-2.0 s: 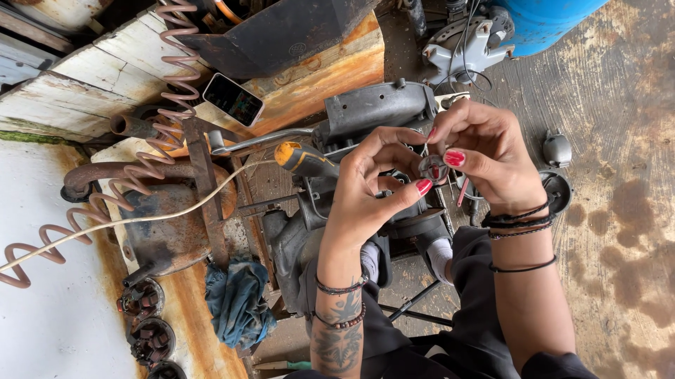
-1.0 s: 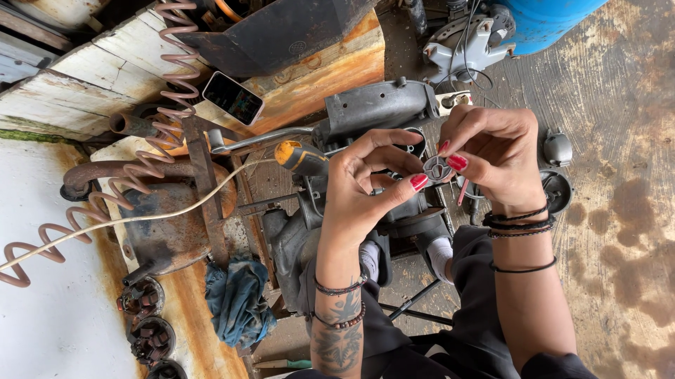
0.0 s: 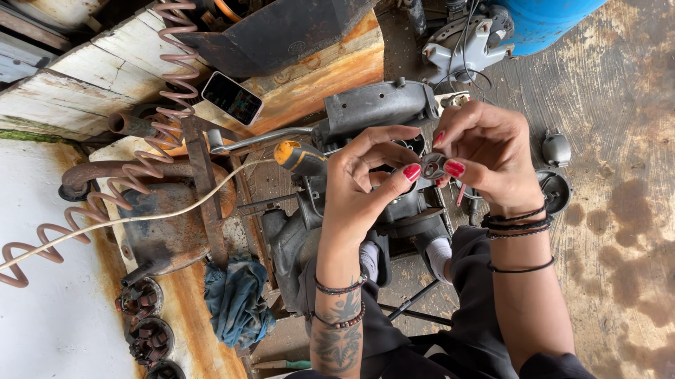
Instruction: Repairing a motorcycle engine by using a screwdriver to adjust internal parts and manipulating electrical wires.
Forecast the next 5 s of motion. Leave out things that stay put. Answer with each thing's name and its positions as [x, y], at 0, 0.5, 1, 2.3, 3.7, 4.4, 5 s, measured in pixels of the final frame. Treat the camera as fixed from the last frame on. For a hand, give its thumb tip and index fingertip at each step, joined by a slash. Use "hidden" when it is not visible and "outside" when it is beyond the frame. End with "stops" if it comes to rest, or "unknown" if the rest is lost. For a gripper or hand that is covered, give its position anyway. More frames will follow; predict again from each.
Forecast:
left hand: [417, 169]/[417, 136] [421, 168]/[416, 138] [424, 169]/[416, 137] [421, 167]/[414, 120] [418, 174]/[411, 149] [414, 166]/[408, 144] [421, 170]/[418, 149]
right hand: [446, 163]/[443, 146] [441, 171]/[437, 136] [441, 146]/[457, 146] [435, 151]/[449, 154] [434, 156]/[448, 158] [429, 155]/[442, 159] [434, 159]/[446, 158]

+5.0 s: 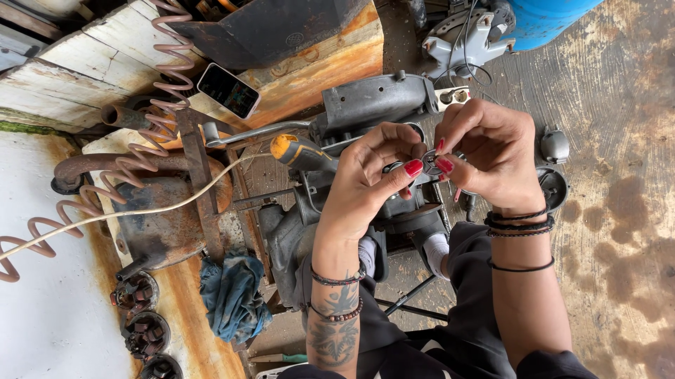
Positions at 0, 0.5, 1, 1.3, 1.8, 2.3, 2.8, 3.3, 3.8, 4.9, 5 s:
small metal washers and retaining ring: [431, 163] [432, 160] [427, 153] [417, 142] [419, 142] [422, 141] stops
left hand: [421, 166]/[418, 144] [418, 167]/[413, 143] [414, 163]/[419, 141] [404, 155]/[407, 135] [407, 152]/[410, 132] [412, 154]/[414, 133] [412, 152]/[412, 136] [415, 153]/[417, 141] [408, 157]/[412, 143] stops
right hand: [435, 155]/[447, 153] [438, 152]/[448, 148] [443, 143]/[450, 131] [447, 142]/[447, 126] [431, 144]/[443, 124] [433, 141]/[444, 122] [426, 145]/[432, 125] [426, 142]/[437, 133] [428, 145]/[433, 133] [437, 138]/[437, 138] [438, 138]/[435, 137]

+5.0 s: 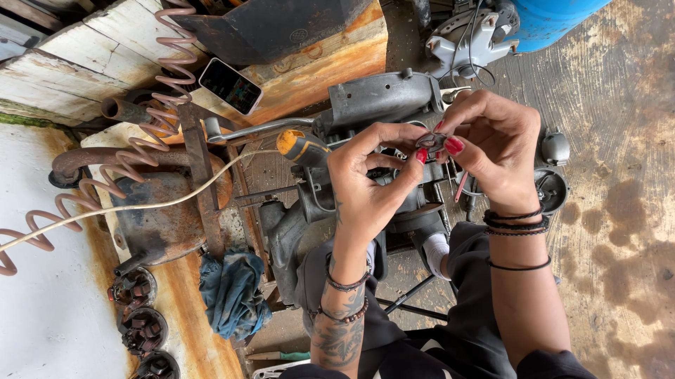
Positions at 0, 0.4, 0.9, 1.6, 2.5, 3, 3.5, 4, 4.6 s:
left hand: [416, 154]/[423, 135] [415, 142]/[419, 137] [417, 146]/[423, 133] [413, 147]/[415, 137] [424, 143]/[421, 131] [436, 148]/[433, 130] [432, 146]/[429, 129] [431, 148]/[420, 138] [422, 142]/[421, 141]
right hand: [448, 135]/[444, 134] [442, 130]/[438, 127] [444, 133]/[438, 130] [443, 137]/[436, 127] [435, 137]/[436, 124] [430, 135]/[437, 124] [435, 132]/[441, 124] [448, 132]/[445, 124] [440, 141]/[438, 129]

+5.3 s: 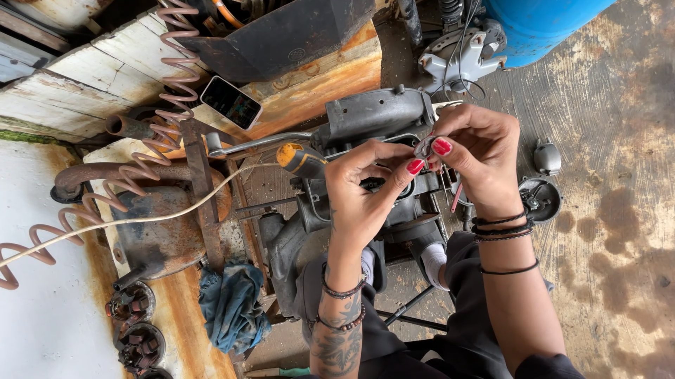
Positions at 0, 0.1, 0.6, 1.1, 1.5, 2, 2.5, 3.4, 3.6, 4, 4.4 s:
left hand: [423, 160]/[416, 152] [424, 161]/[418, 151] [417, 161]/[413, 156] [418, 165]/[415, 163] [419, 164]/[415, 163] [410, 159]/[409, 156] [413, 152]/[410, 146] [408, 156]/[409, 151] [408, 156]/[410, 151] [420, 160]/[418, 153] [411, 158]/[410, 154]
right hand: [434, 140]/[436, 145] [435, 140]/[438, 146] [433, 144]/[438, 149] [433, 147]/[439, 152] [434, 149]/[438, 152] [426, 161]/[432, 159] [434, 142]/[435, 140] [433, 145]/[424, 135] [432, 144]/[424, 134] [438, 138]/[429, 131] [432, 149]/[424, 137]

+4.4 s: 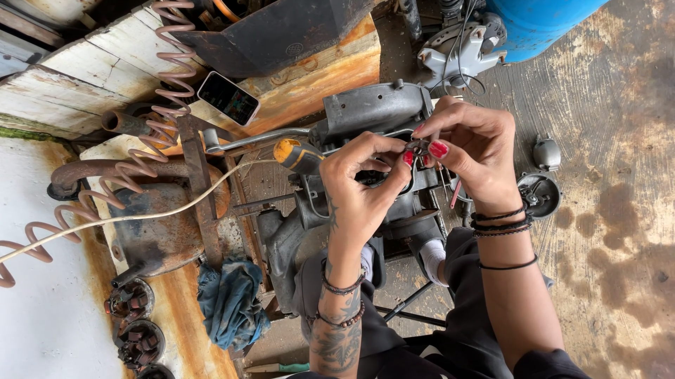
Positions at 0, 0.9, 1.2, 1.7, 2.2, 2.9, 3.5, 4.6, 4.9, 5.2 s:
left hand: [410, 154]/[409, 149] [419, 159]/[413, 149] [418, 165]/[413, 155] [423, 172]/[416, 162] [416, 159]/[412, 150] [403, 148]/[405, 138] [403, 148]/[406, 139] [405, 145]/[404, 126] stops
right hand: [432, 144]/[423, 132] [433, 139]/[428, 133] [435, 145]/[429, 137] [435, 153]/[427, 142] [437, 162]/[428, 136] [419, 139]/[418, 132] [417, 138]/[418, 132] [420, 139]/[420, 126] [408, 149]/[416, 128] [411, 149]/[416, 133]

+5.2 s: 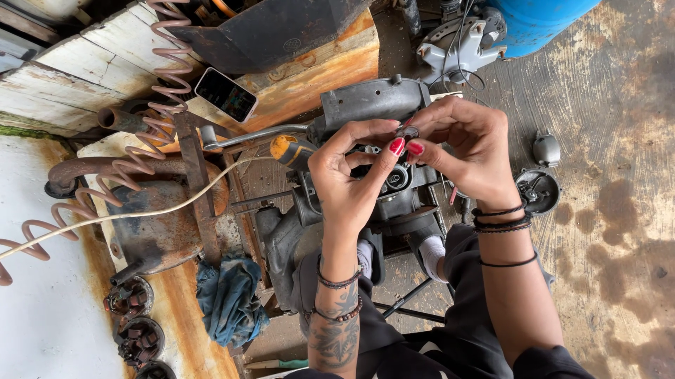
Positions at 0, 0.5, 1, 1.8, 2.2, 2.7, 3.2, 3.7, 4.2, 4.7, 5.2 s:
small metal washers and retaining ring: [407, 137] [415, 132] [420, 136] [426, 152] [426, 156] [425, 152] [425, 150] [422, 143] [420, 143] [418, 145] [417, 135]
left hand: [405, 138]/[396, 121] [415, 142]/[400, 119] [416, 146]/[399, 116] [419, 158]/[401, 120] [420, 165]/[411, 120] [414, 157]/[407, 115] [412, 152]/[401, 120] [414, 150]/[409, 131] [414, 148]/[414, 134] [410, 147]/[410, 137] [416, 147]/[411, 127]
right hand: [409, 144]/[414, 129] [424, 126]/[428, 131] [431, 126]/[429, 130] [442, 138]/[437, 142] [442, 146]/[437, 148] [443, 150]/[438, 146] [441, 153]/[432, 143] [437, 135]/[429, 136] [431, 132]/[436, 137] [429, 135]/[431, 143] [433, 120]/[433, 132]

